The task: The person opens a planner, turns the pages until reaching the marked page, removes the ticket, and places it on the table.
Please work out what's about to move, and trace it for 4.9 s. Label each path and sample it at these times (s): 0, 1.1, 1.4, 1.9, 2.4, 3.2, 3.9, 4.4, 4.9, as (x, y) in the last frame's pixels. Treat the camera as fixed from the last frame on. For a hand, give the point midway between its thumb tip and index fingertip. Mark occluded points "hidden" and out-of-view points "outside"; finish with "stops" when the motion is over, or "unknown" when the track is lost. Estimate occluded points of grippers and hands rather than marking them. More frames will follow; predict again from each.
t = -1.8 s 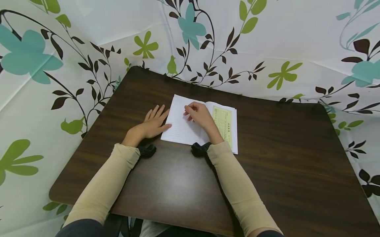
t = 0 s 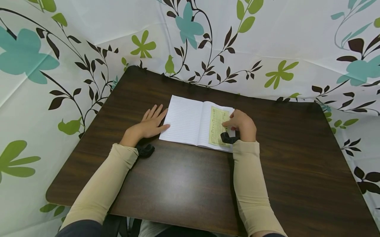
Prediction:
yellow paper ticket: (219, 126) (219, 123) (222, 122) (230, 124) (251, 128) (257, 130) (260, 133) (262, 129) (262, 129)
right hand: (227, 123) (228, 124) (230, 123) (236, 123) (257, 125) (266, 130) (273, 129) (236, 118) (233, 123)

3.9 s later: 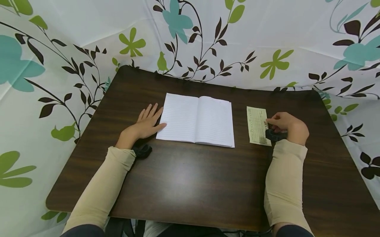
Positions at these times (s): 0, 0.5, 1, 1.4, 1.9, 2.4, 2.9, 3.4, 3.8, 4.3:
left hand: (161, 115) (161, 114) (161, 115) (162, 114) (156, 120) (160, 126) (159, 115) (161, 117) (163, 114) unknown
right hand: (270, 122) (232, 113) (229, 118) stops

